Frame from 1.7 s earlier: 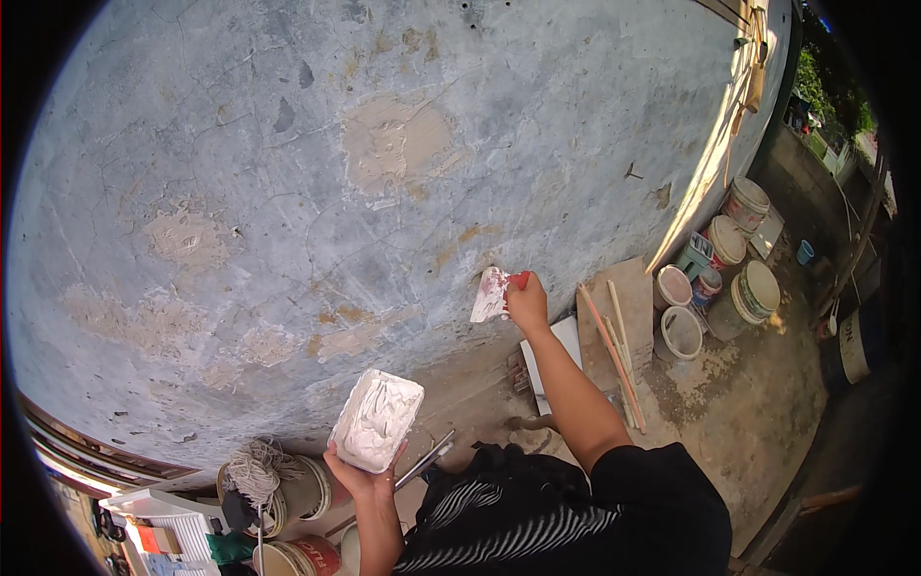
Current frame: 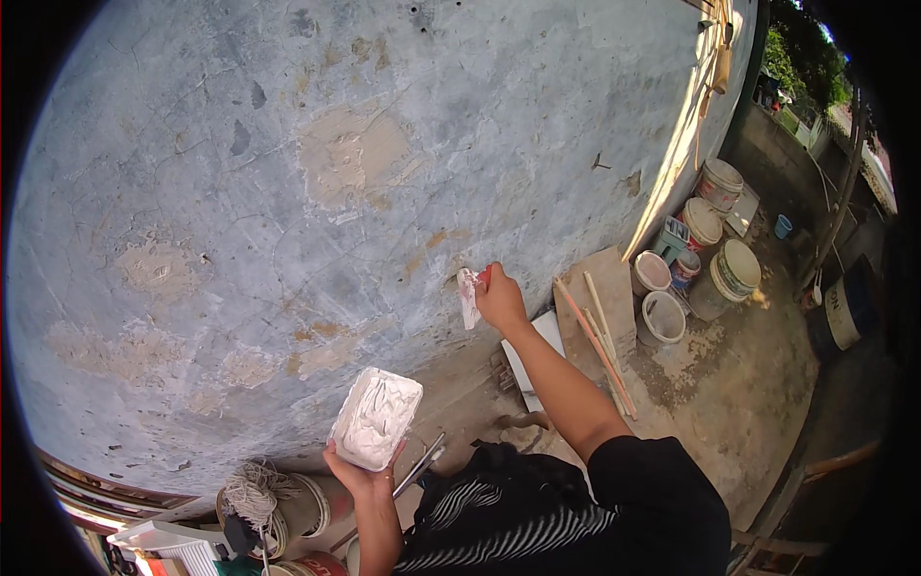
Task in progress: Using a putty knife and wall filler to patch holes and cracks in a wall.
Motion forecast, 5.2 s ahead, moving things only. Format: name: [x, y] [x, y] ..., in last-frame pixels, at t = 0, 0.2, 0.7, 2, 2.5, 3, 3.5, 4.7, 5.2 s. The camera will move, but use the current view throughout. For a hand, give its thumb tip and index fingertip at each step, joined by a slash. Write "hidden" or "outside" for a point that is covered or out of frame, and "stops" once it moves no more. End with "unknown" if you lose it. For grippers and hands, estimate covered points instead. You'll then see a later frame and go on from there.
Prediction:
red putty knife: [472, 294] [474, 283] [481, 288] [477, 291] [476, 299] [456, 321] [416, 375] [422, 386] [445, 390]
rectangular plastic tub of white filler: [376, 419] [379, 420] [371, 428] [371, 430] [371, 428] [371, 426] [393, 415] [395, 416] [406, 410]
right hand: [484, 283]/[490, 277] [480, 290]/[487, 277] [490, 273]/[494, 275] [488, 279]/[494, 278] [486, 290]/[494, 286] [470, 313]/[468, 307] [438, 372]/[432, 366] [437, 379]/[430, 373] [461, 390]/[459, 384]

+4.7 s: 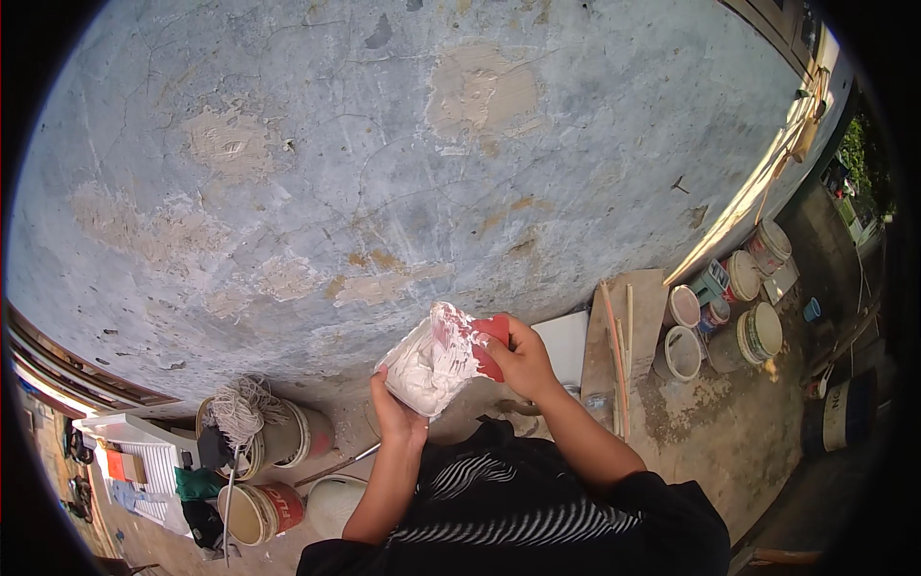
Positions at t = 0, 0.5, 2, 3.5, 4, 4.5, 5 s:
red putty knife: [466, 343] [486, 353] [520, 308] [558, 286] [541, 271] [545, 248] [549, 281]
rectangular plastic tub of white filler: [426, 367] [437, 364] [454, 307] [461, 310] [454, 315] [451, 316] [467, 312]
left hand: [381, 365]/[408, 347] [390, 368]/[416, 349] [405, 288]/[438, 287] [417, 314]/[440, 299] [411, 320]/[433, 304] [408, 323]/[431, 306] [428, 314]/[450, 300]
right hand: [483, 340]/[478, 332] [502, 357]/[500, 351] [528, 317]/[525, 310] [573, 300]/[565, 292] [548, 278]/[543, 274] [551, 243]/[547, 244] [557, 287]/[550, 280]

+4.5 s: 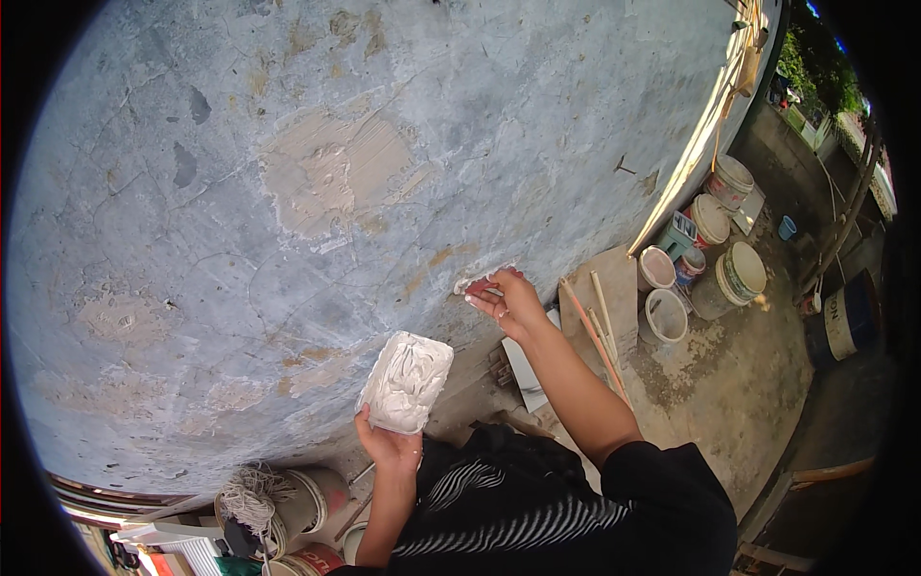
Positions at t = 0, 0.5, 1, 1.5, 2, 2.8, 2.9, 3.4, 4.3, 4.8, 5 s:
red putty knife: [486, 282] [500, 313] [488, 290] [498, 312] [471, 287] [471, 306] [468, 299] [490, 312] [492, 283] [475, 284] [493, 275]
rectangular plastic tub of white filler: [406, 383] [422, 371] [395, 384] hidden hidden [389, 394] hidden hidden hidden hidden hidden
left hand: [363, 405]/[384, 376] [382, 387]/[403, 362] [359, 409]/[377, 377] unknown
right hand: [492, 276]/[488, 277] [510, 318]/[502, 312] [494, 294]/[487, 289] [510, 314]/[502, 309] [481, 278]/[474, 281] [484, 304]/[478, 304] [482, 294]/[476, 295] [505, 310]/[497, 308] [519, 281]/[510, 285] [496, 276]/[491, 280] [518, 271]/[511, 276]

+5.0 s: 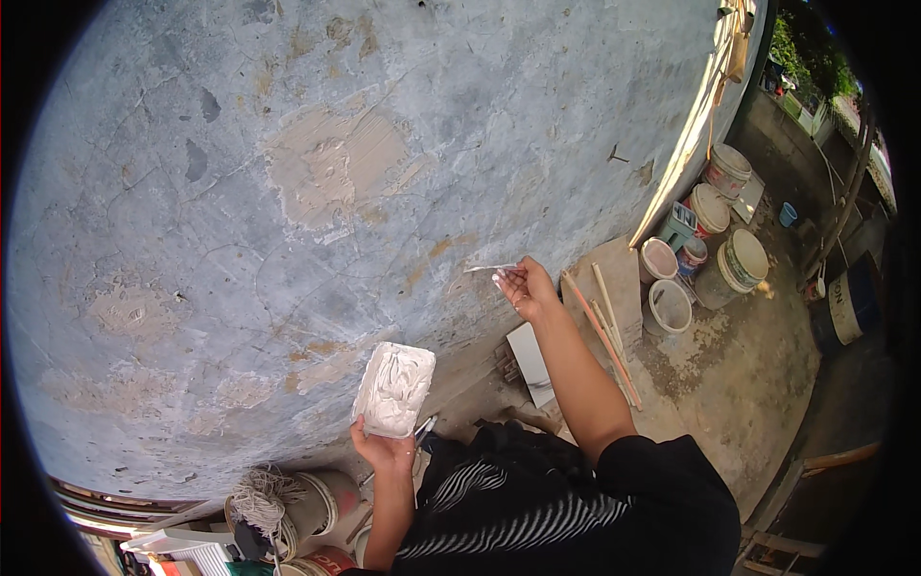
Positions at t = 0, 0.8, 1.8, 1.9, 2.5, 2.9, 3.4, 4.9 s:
red putty knife: [494, 268] [492, 277] [477, 298] [475, 287] [474, 284] [483, 299] [494, 293] [477, 336]
rectangular plastic tub of white filler: hidden hidden hidden hidden hidden [402, 390] [400, 388] [420, 378]
right hand: [518, 263]/[511, 268] [514, 274]/[508, 278] [498, 294]/[492, 296] [498, 280]/[492, 283] [494, 275]/[488, 279] [503, 295]/[497, 298] [511, 289]/[502, 291] [499, 344]/[497, 339]

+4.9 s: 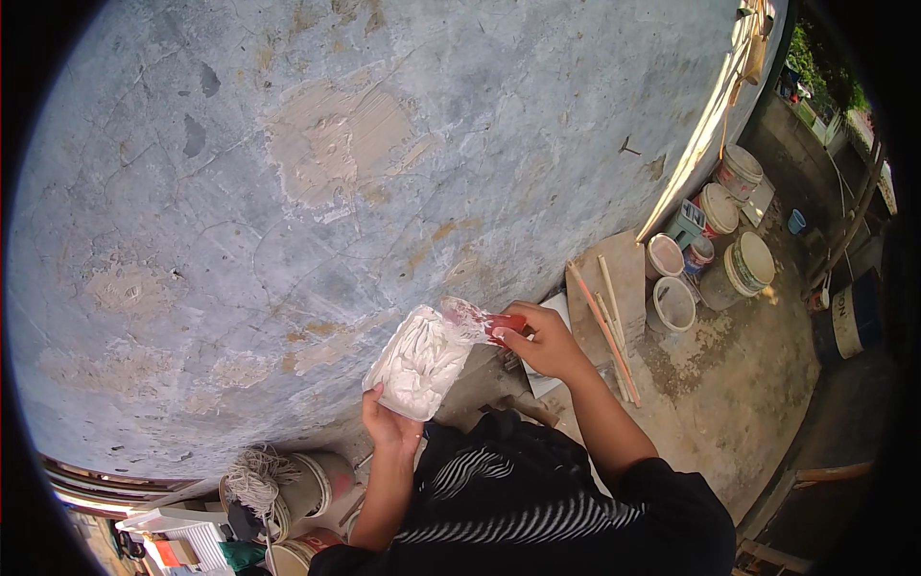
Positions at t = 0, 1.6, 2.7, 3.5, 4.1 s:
red putty knife: [479, 323] [489, 275] [486, 274] [495, 267] [516, 262]
rectangular plastic tub of white filler: [419, 363] hidden hidden [395, 379] hidden
right hand: [501, 333]/[499, 327] [506, 269]/[501, 269] [507, 269]/[503, 272] [514, 263]/[509, 265] [532, 268]/[527, 263]

